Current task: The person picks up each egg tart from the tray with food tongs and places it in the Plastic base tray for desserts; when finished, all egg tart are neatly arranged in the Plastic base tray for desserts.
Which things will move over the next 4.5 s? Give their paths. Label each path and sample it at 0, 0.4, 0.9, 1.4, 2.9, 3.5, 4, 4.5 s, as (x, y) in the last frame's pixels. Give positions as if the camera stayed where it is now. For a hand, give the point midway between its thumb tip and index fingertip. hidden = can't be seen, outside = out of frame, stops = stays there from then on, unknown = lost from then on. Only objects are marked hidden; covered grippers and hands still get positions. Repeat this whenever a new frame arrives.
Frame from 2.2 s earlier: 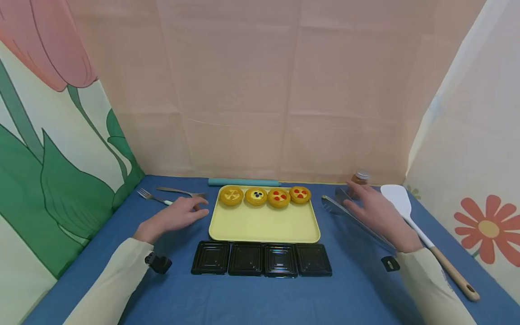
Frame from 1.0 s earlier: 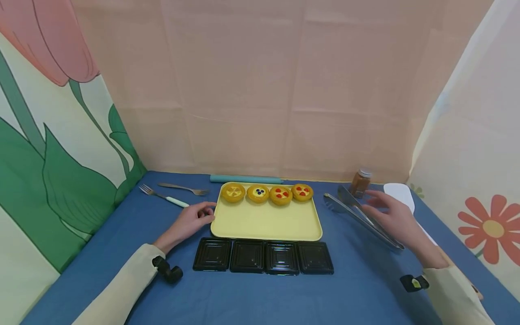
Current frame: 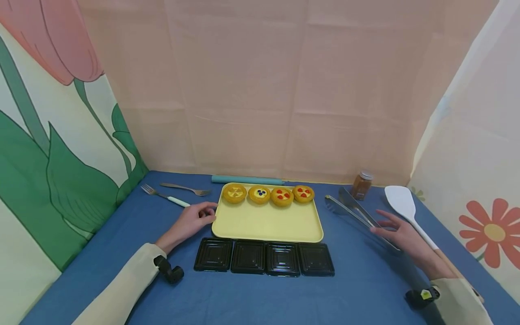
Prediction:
metal food tongs: (363, 217) (363, 217) (363, 216) (357, 211) (333, 199) (330, 199) stops
right hand: (370, 219) (365, 220) (363, 222) (359, 218) (338, 206) stops

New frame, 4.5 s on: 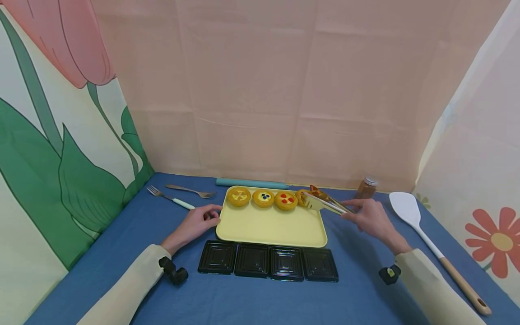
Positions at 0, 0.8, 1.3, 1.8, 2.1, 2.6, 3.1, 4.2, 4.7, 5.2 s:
metal food tongs: (333, 204) (338, 204) (340, 205) (341, 214) (343, 223) (348, 239) (353, 252) (359, 268) (361, 271) (365, 260)
egg tart with red berries: (306, 198) (309, 196) (310, 197) (309, 205) (309, 213) (310, 225) (313, 237) (318, 255) stops
right hand: (339, 211) (344, 211) (349, 215) (353, 225) (354, 233) (359, 249) (367, 264) (375, 282) (378, 286) (382, 273)

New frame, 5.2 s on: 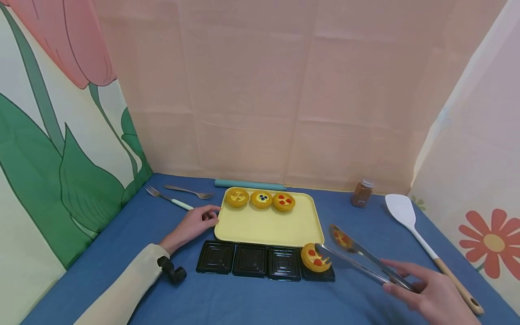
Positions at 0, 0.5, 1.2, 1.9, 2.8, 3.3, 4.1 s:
metal food tongs: (362, 260) (350, 235) (329, 213) (318, 209) (309, 209) stops
right hand: (378, 273) (361, 246) (338, 223) (326, 217) (318, 216) stops

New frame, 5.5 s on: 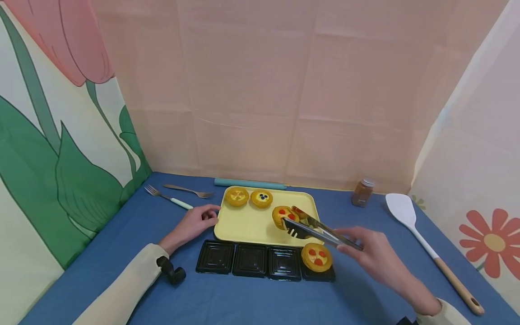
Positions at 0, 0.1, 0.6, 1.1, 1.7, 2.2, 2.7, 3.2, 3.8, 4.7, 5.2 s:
metal food tongs: (320, 231) (321, 235) (322, 250) (325, 259) (327, 264) (326, 265) (327, 259) (326, 244) (313, 225) (300, 211) (293, 205)
egg tart with red berries: (285, 218) (285, 220) (281, 236) (283, 247) (284, 252) stops
right hand: (332, 240) (332, 244) (333, 261) (336, 270) (338, 275) (338, 276) (339, 269) (337, 255) (324, 237) (309, 219) (300, 213)

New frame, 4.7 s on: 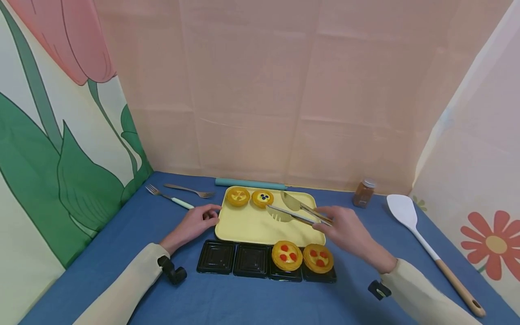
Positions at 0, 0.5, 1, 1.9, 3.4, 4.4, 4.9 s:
metal food tongs: (301, 211) (294, 206) (285, 202) (283, 202) (289, 204) (295, 224) (296, 237)
egg tart with blueberries: (262, 199) (262, 199) (262, 199) (262, 199) (264, 199) (261, 216) (258, 228)
right hand: (310, 219) (301, 213) (293, 209) (290, 209) (297, 212) (307, 233) (308, 246)

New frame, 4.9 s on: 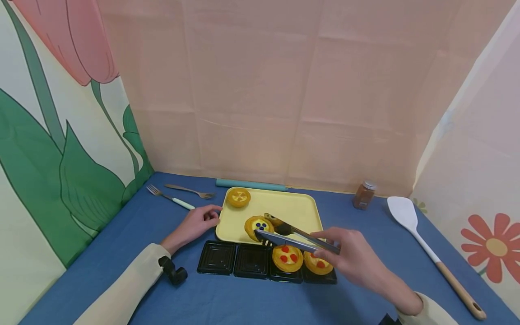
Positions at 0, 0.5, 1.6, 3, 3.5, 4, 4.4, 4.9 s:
metal food tongs: (297, 237) (292, 251) (293, 256) (291, 257) (291, 249) (291, 230) (284, 216) (274, 208)
egg tart with blueberries: (258, 228) (253, 243) (254, 251) (255, 258) stops
right hand: (309, 247) (304, 259) (305, 262) (302, 263) (303, 256) (301, 238) (295, 223) (284, 214)

